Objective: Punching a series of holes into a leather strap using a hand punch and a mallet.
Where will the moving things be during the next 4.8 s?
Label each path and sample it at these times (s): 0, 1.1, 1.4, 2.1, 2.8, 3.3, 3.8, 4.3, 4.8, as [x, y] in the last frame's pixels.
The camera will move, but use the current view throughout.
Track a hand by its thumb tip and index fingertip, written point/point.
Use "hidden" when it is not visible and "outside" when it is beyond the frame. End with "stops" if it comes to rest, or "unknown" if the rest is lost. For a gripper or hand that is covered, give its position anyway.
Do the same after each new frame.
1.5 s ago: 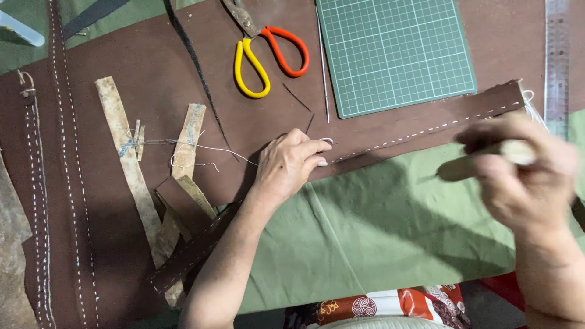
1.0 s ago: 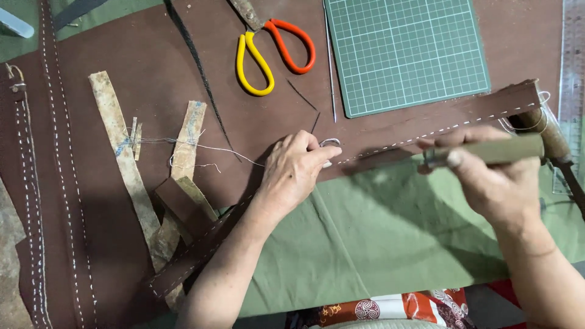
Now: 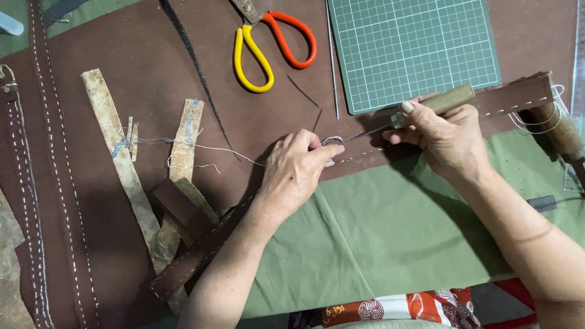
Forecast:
wooden-handled awl punch: [425, 109] [396, 120] [368, 138] [368, 132] [363, 133] [362, 134] [356, 125] [359, 138] [375, 113]
chisel-like mallet with thick dark wooden handle: [566, 142] [566, 142] [566, 142] [560, 125] outside [539, 98] [533, 127] [571, 186] [571, 186]
left hand: [325, 157]/[339, 148] [352, 155]/[353, 109] [360, 142]/[377, 108] [391, 138]/[380, 128] [388, 143]/[373, 136] [387, 143]/[371, 134] [387, 138]/[365, 122] [368, 136]/[352, 140] [352, 157]/[345, 138]
right hand: [407, 104]/[403, 113] [359, 143]/[364, 125] [357, 155]/[366, 139] [527, 133]/[574, 84] outside [527, 133]/[494, 89] [513, 134]/[541, 106] [374, 174]/[340, 133] [350, 121]/[388, 115]

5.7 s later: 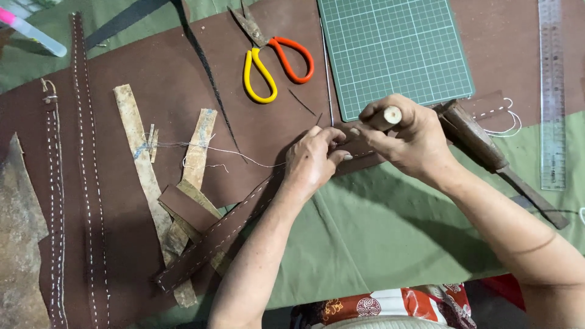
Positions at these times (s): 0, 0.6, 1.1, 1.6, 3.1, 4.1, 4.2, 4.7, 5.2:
wooden-handled awl punch: [378, 122] [441, 134] [420, 120] [419, 120] [406, 127] [359, 132] [357, 132] [355, 132] [349, 128]
chisel-like mallet with thick dark wooden handle: [492, 157] [492, 157] [492, 157] [492, 157] [492, 157] [479, 142] [472, 135] [410, 100] [502, 35]
left hand: [344, 155]/[343, 138] [343, 155]/[342, 139] [345, 157]/[343, 138] [344, 158]/[343, 139] [343, 158]/[344, 139] [375, 144]/[368, 122] [373, 144]/[365, 122] [367, 134]/[370, 121] [371, 142]/[357, 122]
right hand: [357, 132]/[364, 116] [421, 129]/[420, 121] [392, 121]/[393, 118] [389, 122]/[391, 120] [361, 139]/[372, 126] [463, 154]/[477, 122] [451, 143]/[463, 114] [405, 107]/[395, 64] [438, 110]/[400, 71]

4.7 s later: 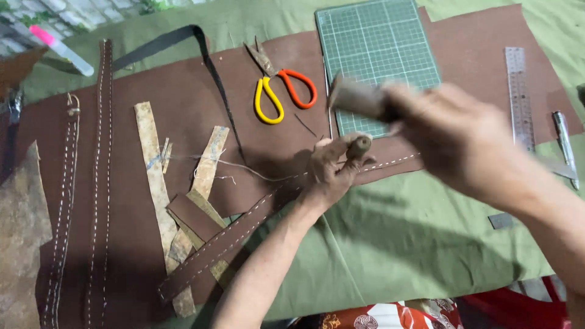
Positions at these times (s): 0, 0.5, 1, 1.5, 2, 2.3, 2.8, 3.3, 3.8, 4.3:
wooden-handled awl punch: [357, 149] [352, 146] [354, 142] [353, 148] [365, 143] [370, 146] [380, 144] [423, 170] [420, 154] [411, 149]
chisel-like mallet with thick dark wooden handle: [407, 111] [467, 71] [453, 153] [454, 158] [456, 167] stops
left hand: [368, 151]/[370, 140] [371, 159]/[359, 141] [370, 156]/[360, 135] [366, 157]/[355, 145] [349, 174]/[343, 152] [348, 176]/[344, 153] [354, 171]/[350, 157] [348, 175]/[348, 161] [349, 174]/[347, 155] [350, 174]/[347, 155]
right hand: [401, 126]/[393, 91] [427, 129]/[397, 96] [443, 164]/[453, 132] [380, 152]/[348, 133] [343, 157]/[375, 145] [365, 150]/[360, 140] [363, 141]/[382, 141] [399, 167]/[398, 155] [401, 146]/[398, 144] [393, 144]/[392, 146]

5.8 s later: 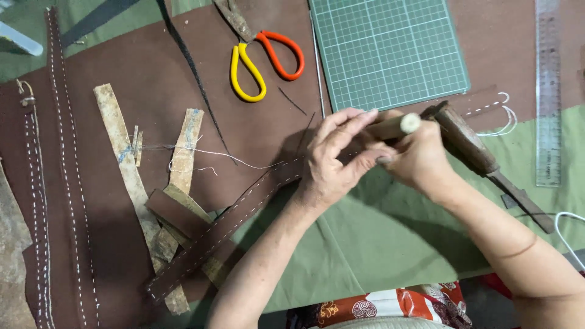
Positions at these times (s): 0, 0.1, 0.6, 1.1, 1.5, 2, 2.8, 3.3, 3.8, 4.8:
wooden-handled awl punch: [390, 128] [389, 135] [365, 131] [354, 129] [359, 128] [358, 124] [356, 120] [376, 125] [388, 144] [424, 114]
chisel-like mallet with thick dark wooden handle: [483, 163] [483, 163] [480, 156] outside [483, 86] [486, 105] [491, 140] stops
left hand: [385, 151]/[373, 112] [394, 150]/[383, 115] [372, 139]/[368, 123] [363, 140]/[354, 117] [364, 138]/[360, 115] [370, 136]/[354, 113] [352, 154]/[340, 128] [349, 154]/[344, 138] [348, 156]/[346, 138] [356, 157]/[345, 137]
right hand: [363, 148]/[362, 128] [368, 148]/[362, 140] [455, 163]/[476, 127] [513, 124]/[533, 47] [438, 98]/[449, 35] [464, 116]/[485, 69] [357, 114]/[346, 97] [375, 135]/[355, 111] [357, 144]/[361, 136] [405, 107]/[402, 125]

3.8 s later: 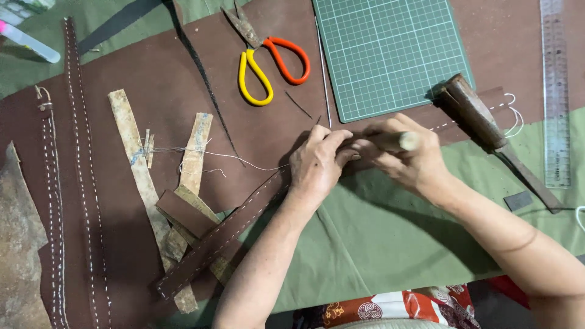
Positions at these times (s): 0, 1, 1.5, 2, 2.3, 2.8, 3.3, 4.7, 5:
wooden-handled awl punch: [390, 142] [425, 112] [424, 112] [424, 112] [395, 115] [372, 121] [367, 120] [370, 121] [364, 125]
chisel-like mallet with thick dark wooden handle: [492, 139] [492, 139] [492, 139] [492, 139] [492, 139] [485, 126] [479, 111] [481, 117] [504, 139]
left hand: [351, 154]/[349, 137] [359, 155]/[348, 136] [359, 156]/[348, 135] [359, 156]/[348, 135] [371, 140]/[360, 103] [377, 129]/[374, 109] [380, 128]/[374, 110] [386, 136]/[372, 111] [365, 144]/[357, 135]
right hand: [359, 142]/[363, 134] [407, 105]/[404, 123] [404, 107]/[401, 123] [398, 110]/[397, 127] [366, 131]/[370, 126] [448, 138]/[474, 106] [464, 127]/[475, 88] [464, 131]/[474, 87] [368, 139]/[351, 109]

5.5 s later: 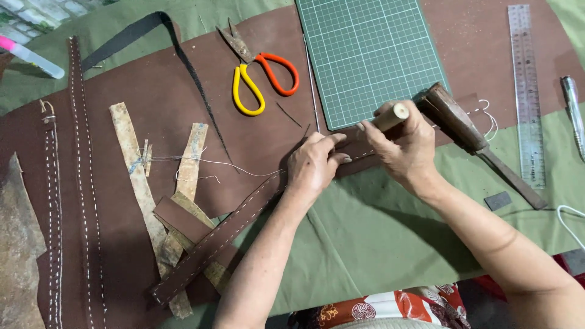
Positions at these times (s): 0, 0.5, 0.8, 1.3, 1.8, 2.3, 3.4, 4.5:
wooden-handled awl punch: [385, 121] [402, 129] [381, 124] [422, 110] [407, 107] [404, 108] [402, 110] [357, 126]
left hand: [345, 155]/[343, 136] [345, 158]/[344, 138] [340, 157]/[345, 136] [350, 158]/[343, 137] [346, 157]/[344, 137] [348, 158]/[346, 137] [346, 158]/[345, 138] [364, 137]/[360, 121]
right hand: [362, 123]/[381, 116] [400, 118]/[402, 119] [353, 136]/[361, 127] [401, 111]/[400, 115] [381, 113]/[385, 115] [374, 116]/[378, 116] [367, 124]/[373, 118] [462, 144]/[479, 134]

